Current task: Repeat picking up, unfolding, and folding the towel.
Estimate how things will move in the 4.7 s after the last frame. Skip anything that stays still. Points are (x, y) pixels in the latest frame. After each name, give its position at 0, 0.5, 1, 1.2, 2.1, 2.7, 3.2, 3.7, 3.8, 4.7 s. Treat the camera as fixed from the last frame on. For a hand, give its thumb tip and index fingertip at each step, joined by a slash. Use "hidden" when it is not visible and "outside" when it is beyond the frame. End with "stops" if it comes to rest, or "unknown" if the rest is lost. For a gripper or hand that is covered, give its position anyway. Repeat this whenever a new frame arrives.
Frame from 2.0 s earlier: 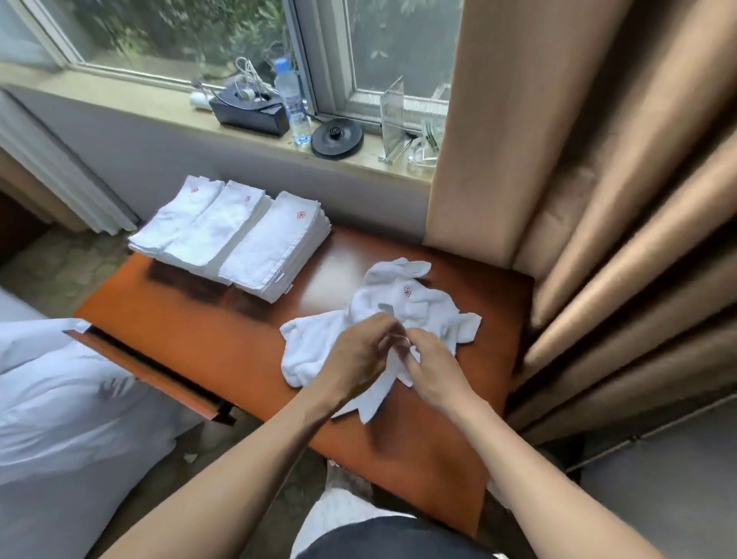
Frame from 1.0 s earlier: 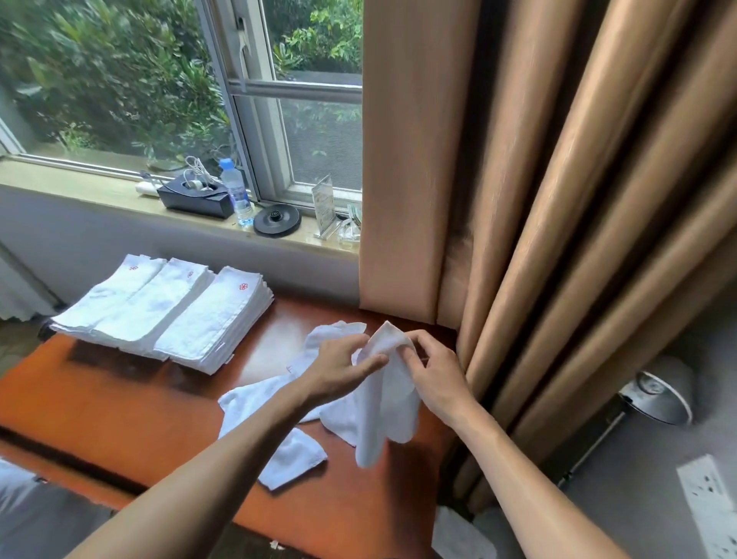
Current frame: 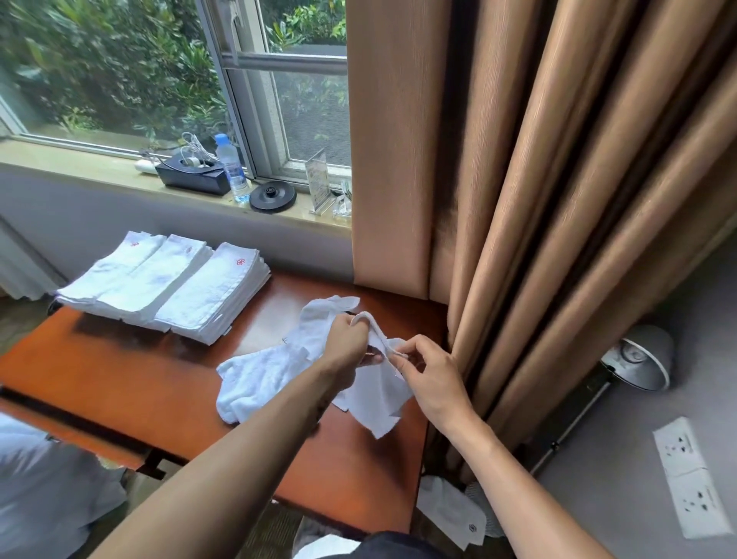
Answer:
white towel with red flower logo: (378, 383) (387, 380) (400, 377) (398, 385) (387, 382) (385, 390) (385, 405) (386, 397) (383, 396) (313, 380)
left hand: (363, 328)/(374, 330) (394, 341)/(396, 350) (405, 369)/(412, 347) (401, 363)/(404, 343) (378, 371)/(383, 348) (380, 366)/(378, 349) (380, 364)/(369, 354) (374, 373)/(385, 368) (368, 367)/(380, 363) (283, 342)/(271, 337)
right hand: (392, 356)/(398, 360) (393, 355)/(393, 360) (404, 364)/(401, 366) (401, 361)/(400, 362) (389, 372)/(384, 365) (388, 374)/(386, 363) (389, 373)/(380, 374) (409, 377)/(401, 358) (407, 377)/(405, 367) (345, 341)/(336, 341)

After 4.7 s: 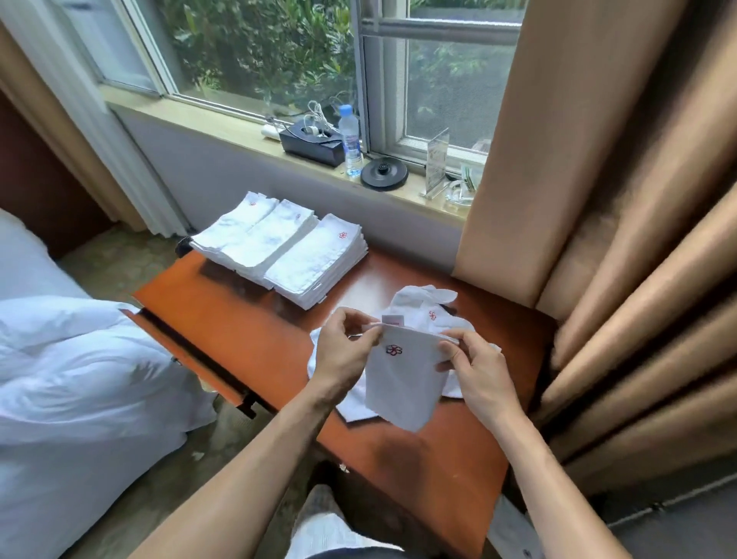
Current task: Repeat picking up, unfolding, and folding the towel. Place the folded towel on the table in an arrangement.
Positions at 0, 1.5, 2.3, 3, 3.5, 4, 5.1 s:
white towel with red flower logo: (405, 375) (243, 253) (288, 248) (307, 263) (307, 254) stops
left hand: (380, 330)/(369, 322) (210, 208)/(206, 204) (282, 199)/(282, 197) (309, 214)/(315, 210) (282, 261)/(293, 252) (271, 309)/(287, 293) (342, 420)/(347, 403)
right hand: (443, 341)/(435, 340) (258, 234)/(258, 233) (314, 208)/(312, 204) (336, 227)/(352, 221) (296, 279)/(311, 265) (296, 326)/(312, 310) (372, 429)/(372, 408)

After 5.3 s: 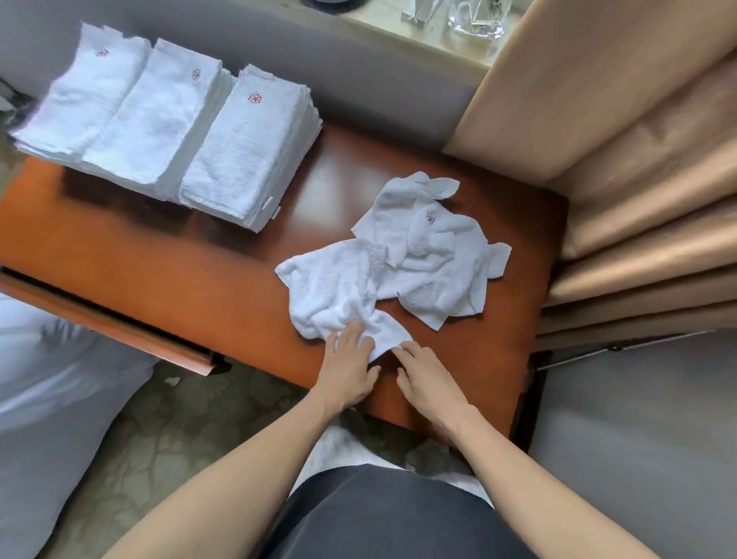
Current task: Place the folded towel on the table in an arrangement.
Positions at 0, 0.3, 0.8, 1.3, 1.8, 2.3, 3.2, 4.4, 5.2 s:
white towel with red flower logo: (336, 294) (374, 330) (481, 354) (519, 319) (552, 300) (550, 334) (552, 328) (559, 319) (540, 319)
left hand: (376, 363)/(369, 346) (389, 372)/(390, 358) (503, 347)/(512, 321) (588, 283)/(572, 299) (625, 305)/(618, 287) (657, 308)/(643, 309) (646, 317)/(628, 285) (656, 316)/(672, 277) (598, 297)/(616, 309)
right hand: (401, 367)/(393, 354) (460, 366)/(455, 361) (590, 344)/(591, 342) (651, 302)/(643, 311) (686, 323)/(689, 315) (682, 340)/(695, 313) (667, 363)/(697, 327) (720, 330)/(694, 298) (690, 318)/(696, 316)

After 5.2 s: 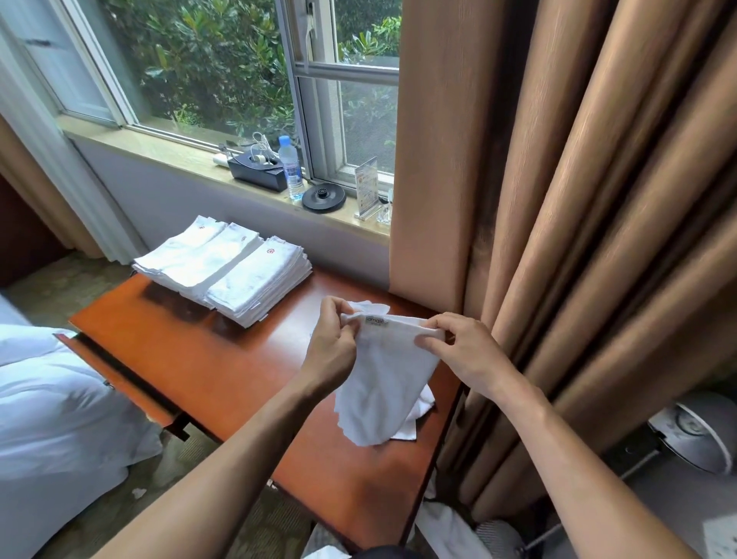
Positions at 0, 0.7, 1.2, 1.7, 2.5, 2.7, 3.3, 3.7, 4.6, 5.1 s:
white towel with red flower logo: (383, 375) (415, 382) (393, 382) (323, 361) (159, 297) (156, 289) (198, 260) (215, 264) (260, 285) (258, 278)
left hand: (354, 317)/(352, 317) (409, 325)/(422, 320) (390, 316)/(403, 321) (283, 324)/(295, 323) (98, 267)/(96, 266) (99, 250)/(93, 250) (160, 215)/(160, 212) (202, 209)/(204, 208) (263, 234)/(268, 229) (240, 255)/(254, 246)
right hand: (415, 340)/(419, 340) (436, 306)/(425, 303) (435, 336)/(425, 328) (359, 308)/(359, 305) (166, 261)/(163, 256) (161, 247)/(165, 240) (220, 237)/(218, 234) (240, 229)/(240, 224) (290, 246)/(289, 242) (262, 272)/(268, 262)

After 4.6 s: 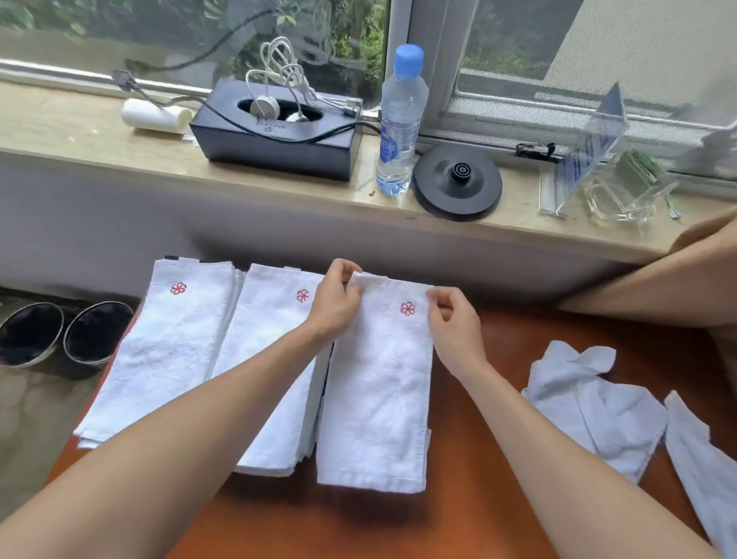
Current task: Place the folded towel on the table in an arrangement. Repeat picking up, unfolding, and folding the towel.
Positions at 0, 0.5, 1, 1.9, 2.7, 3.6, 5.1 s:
white towel with red flower logo: (593, 403) (593, 403) (593, 403) (593, 403) (593, 403) (593, 403) (594, 419)
left hand: (353, 287)/(357, 273) (340, 351)/(356, 321) (339, 423)/(351, 382) outside/(353, 513) outside (569, 475)/(566, 461) (623, 463)/(623, 410)
right hand: (435, 304)/(427, 295) (413, 377)/(409, 350) (401, 428)/(400, 397) outside outside (635, 503)/(610, 479) (637, 446)/(630, 442)

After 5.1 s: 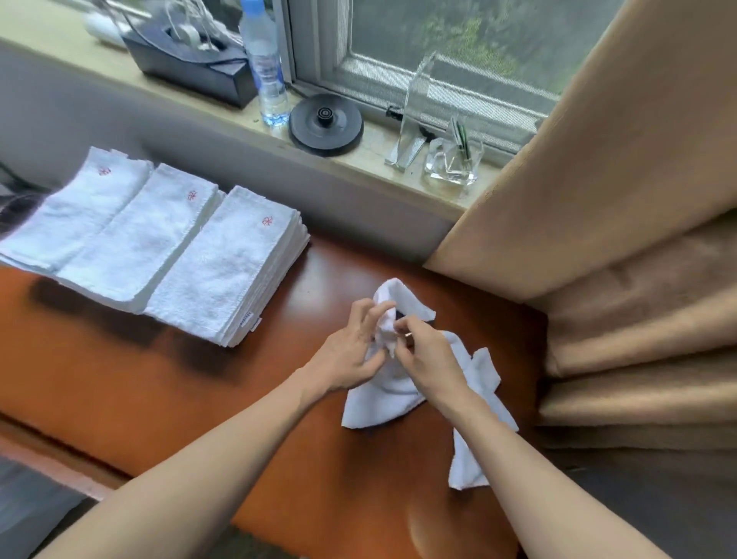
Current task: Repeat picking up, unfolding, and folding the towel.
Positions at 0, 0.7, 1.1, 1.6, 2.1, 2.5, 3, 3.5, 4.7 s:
white towel with red flower logo: (397, 328) (501, 372) (575, 406) (645, 440) (701, 421) outside outside outside outside
left hand: (383, 350)/(394, 308) (558, 340)/(546, 347) (656, 397)/(679, 438) outside outside outside outside outside outside
right hand: (400, 341)/(395, 337) (585, 356)/(591, 346) outside outside outside outside unknown

